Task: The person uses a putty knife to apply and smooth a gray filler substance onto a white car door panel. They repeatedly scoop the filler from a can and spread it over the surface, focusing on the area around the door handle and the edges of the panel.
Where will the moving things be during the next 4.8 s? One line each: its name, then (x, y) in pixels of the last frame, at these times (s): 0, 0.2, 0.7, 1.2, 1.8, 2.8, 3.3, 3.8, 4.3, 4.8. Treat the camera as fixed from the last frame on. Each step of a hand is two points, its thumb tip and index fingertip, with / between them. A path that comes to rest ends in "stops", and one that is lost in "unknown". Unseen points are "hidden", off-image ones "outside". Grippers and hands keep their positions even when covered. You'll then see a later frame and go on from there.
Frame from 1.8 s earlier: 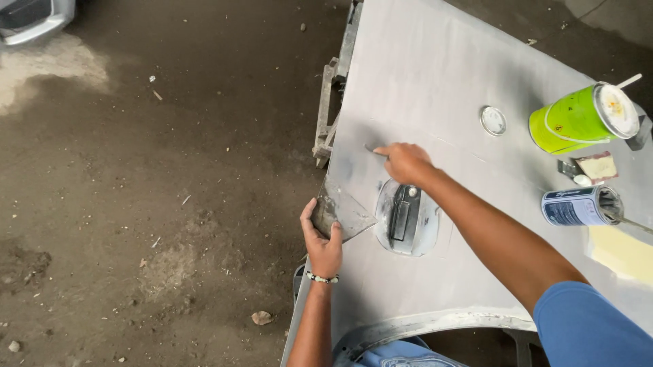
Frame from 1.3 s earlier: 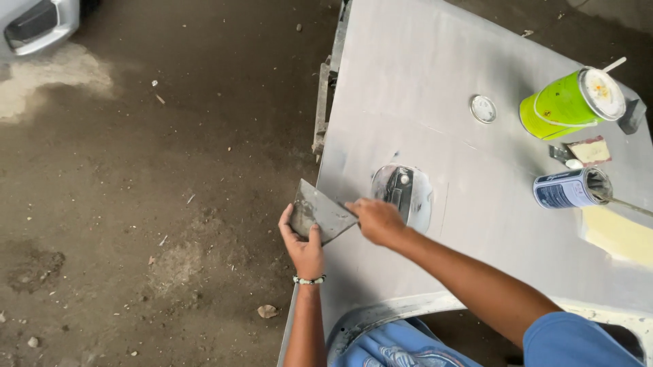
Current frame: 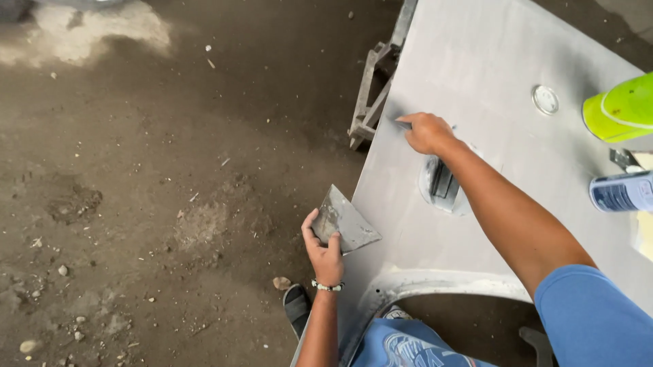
metal putty scraper coated with light gray filler: (343, 222) (344, 224) (343, 227) (347, 229) (351, 228) (447, 211) (458, 201) (483, 200) (463, 187) (462, 178)
dark stained metal putty scraper: (404, 125) (389, 145) (372, 220) (421, 153) (395, 239) (493, 244) (491, 237) (484, 230) (511, 124) (500, 132)
left hand: (336, 234)/(317, 211) (336, 236)/(317, 213) (336, 240)/(317, 215) (340, 240)/(322, 216) (343, 240)/(325, 217) (437, 219)/(422, 193) (447, 205)/(439, 181) (476, 197)/(476, 176) (455, 186)/(445, 168) (453, 179)/(446, 161)
right hand: (412, 136)/(398, 123) (406, 158)/(386, 143) (389, 231)/(372, 213) (435, 162)/(420, 149) (412, 250)/(394, 230) (494, 253)/(489, 231) (501, 242)/(496, 228) (494, 215)/(479, 203) (519, 129)/(509, 123) (518, 140)/(497, 134)

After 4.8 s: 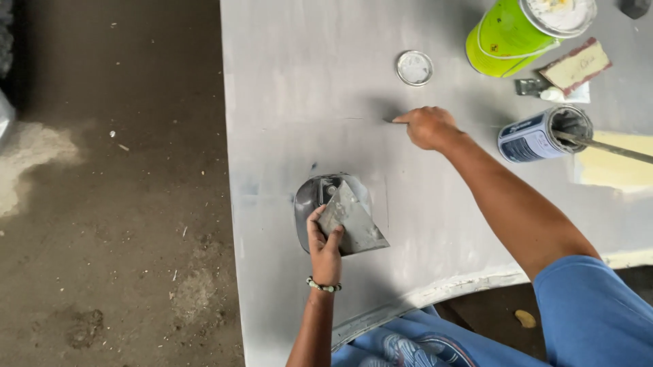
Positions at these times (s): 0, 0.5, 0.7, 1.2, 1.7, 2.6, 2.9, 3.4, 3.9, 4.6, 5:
metal putty scraper coated with light gray filler: (350, 221) (343, 220) (339, 221) (335, 236) (329, 223) (313, 226) (313, 222) (306, 217) (301, 233) (307, 237) (305, 238)
dark stained metal putty scraper: (395, 121) (390, 197) (397, 222) (406, 233) (390, 252) (344, 127) (343, 180) (365, 242) (356, 168) (368, 184) (386, 233)
left hand: (339, 229)/(326, 208) (333, 227)/(322, 207) (330, 230)/(318, 210) (325, 244)/(311, 225) (320, 232)/(300, 213) (303, 235)/(286, 219) (304, 231)/(286, 216) (297, 228)/(278, 213) (292, 244)/(276, 226) (298, 246)/(282, 230) (296, 248)/(280, 232)
right hand: (418, 126)/(395, 123) (412, 202)/(388, 191) (405, 228)/(386, 216) (409, 235)/(404, 220) (396, 256)/(394, 240) (360, 131)/(346, 128) (356, 182)/(342, 178) (367, 244)/(373, 230) (362, 170)/(359, 159) (361, 179)/(361, 174) (373, 229)/(374, 219)

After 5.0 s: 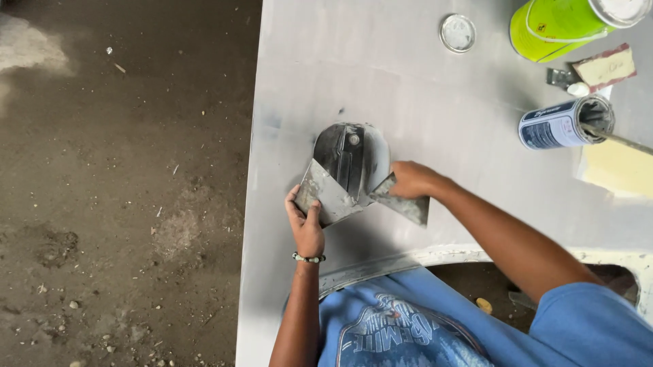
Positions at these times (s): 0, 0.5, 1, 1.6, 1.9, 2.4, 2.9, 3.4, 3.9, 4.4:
metal putty scraper coated with light gray filler: (325, 195) (332, 203) (351, 212) (351, 224) (319, 257) (323, 237) (309, 242) (319, 238) stops
dark stained metal putty scraper: (403, 201) (402, 212) (437, 223) (427, 262) (435, 239) (396, 267) (394, 212) (394, 184) (396, 183) (397, 209)
left hand: (316, 203)/(300, 186) (321, 211)/(306, 191) (340, 222)/(321, 199) (337, 234)/(318, 211) (311, 268)/(290, 249) (317, 247)/(296, 229) (302, 250)/(286, 232) (311, 244)/(296, 225) stops
right hand: (392, 194)/(392, 186) (406, 212)/(403, 203) (453, 235)/(453, 209) (435, 270)/(428, 246) (440, 237)/(436, 218) (402, 261)/(402, 243) (398, 202)/(401, 199) (394, 175)/(390, 161) (392, 174)/(381, 167) (390, 201)/(385, 189)

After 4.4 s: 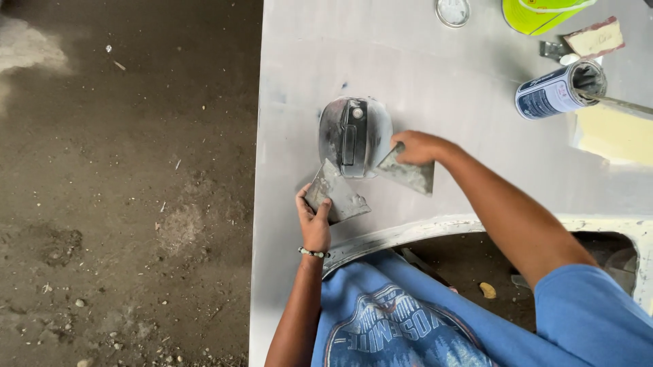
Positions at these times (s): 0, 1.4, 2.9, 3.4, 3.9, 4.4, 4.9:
metal putty scraper coated with light gray filler: (335, 195) (363, 201) (328, 166) (315, 165) (304, 171) (298, 180) (286, 180)
dark stained metal putty scraper: (408, 170) (435, 191) (370, 62) (351, 49) (326, 57) (333, 103) (295, 36)
left hand: (327, 200)/(312, 185) (352, 207)/(348, 179) (317, 170)/(313, 152) (305, 171)/(301, 153) (292, 178)/(287, 160) (286, 186)/(281, 166) (276, 186)/(270, 168)
right hand: (401, 162)/(395, 152) (454, 183)/(454, 166) (381, 69)/(367, 63) (361, 53)/(348, 48) (339, 63)/(325, 57) (348, 110)/(328, 103) (307, 39)/(296, 34)

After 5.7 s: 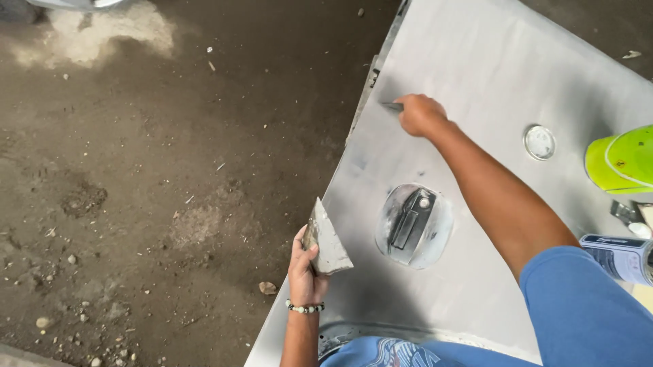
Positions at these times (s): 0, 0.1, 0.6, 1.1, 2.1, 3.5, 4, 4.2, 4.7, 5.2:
metal putty scraper coated with light gray filler: (325, 242) (315, 245) (292, 256) (270, 297) (319, 294) (356, 331) (337, 313) (337, 313) (327, 324) (312, 329)
dark stained metal putty scraper: (393, 106) (389, 105) (331, 208) (376, 165) (390, 298) (430, 253) (400, 315) outside (464, 305) (418, 293)
left hand: (315, 247)/(311, 223) (305, 249)/(300, 226) (282, 265)/(278, 238) (258, 308)/(255, 278) (309, 301)/(302, 273) (348, 340)/(334, 312) (327, 322)/(314, 298) (329, 324)/(314, 300) (318, 335)/(305, 308) (303, 340)/(290, 314)
right hand: (404, 114)/(396, 101) (399, 116)/(391, 104) (348, 217)/(337, 207) (390, 177)/(378, 161) (394, 306)/(392, 283) (435, 244)/(436, 236) (412, 318)/(408, 300) outside/(369, 347) (480, 305)/(477, 304) (429, 292)/(428, 290)

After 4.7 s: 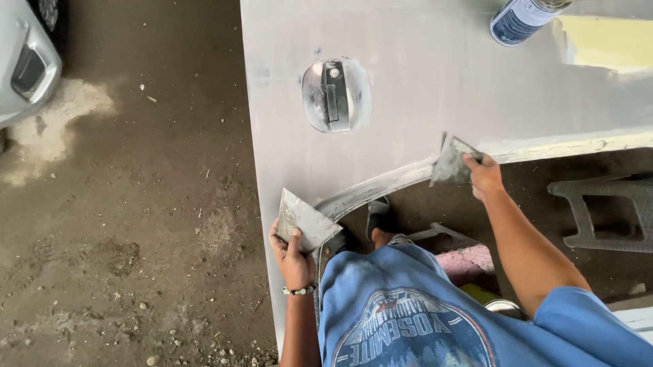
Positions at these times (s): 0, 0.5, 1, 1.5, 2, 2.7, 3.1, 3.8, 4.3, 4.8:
metal putty scraper coated with light gray filler: (304, 222) (294, 232) (303, 242) (301, 230) (335, 197) (342, 133) (336, 126) (288, 201) (267, 249) (263, 266)
dark stained metal putty scraper: (454, 162) (402, 173) (329, 205) (322, 201) (364, 177) (366, 112) (357, 103) (303, 173) (279, 218) (273, 234)
left hand: (297, 232)/(281, 218) (288, 241)/(272, 229) (292, 246)/(289, 237) (289, 239)/(281, 232) (322, 202)/(320, 196) (328, 137)/(324, 133) (324, 132)/(318, 129) (279, 211)/(273, 206) (258, 261)/(254, 257) (254, 280)/(250, 274)
right hand: (466, 153)/(467, 155) (408, 166)/(412, 167) (341, 198)/(334, 194) (347, 204)/(342, 207) (379, 173)/(376, 145) (352, 55)/(366, 22) (305, 59)/(310, 26) (272, 160)/(260, 124) (302, 212)/(277, 199) (312, 213)/(296, 180)

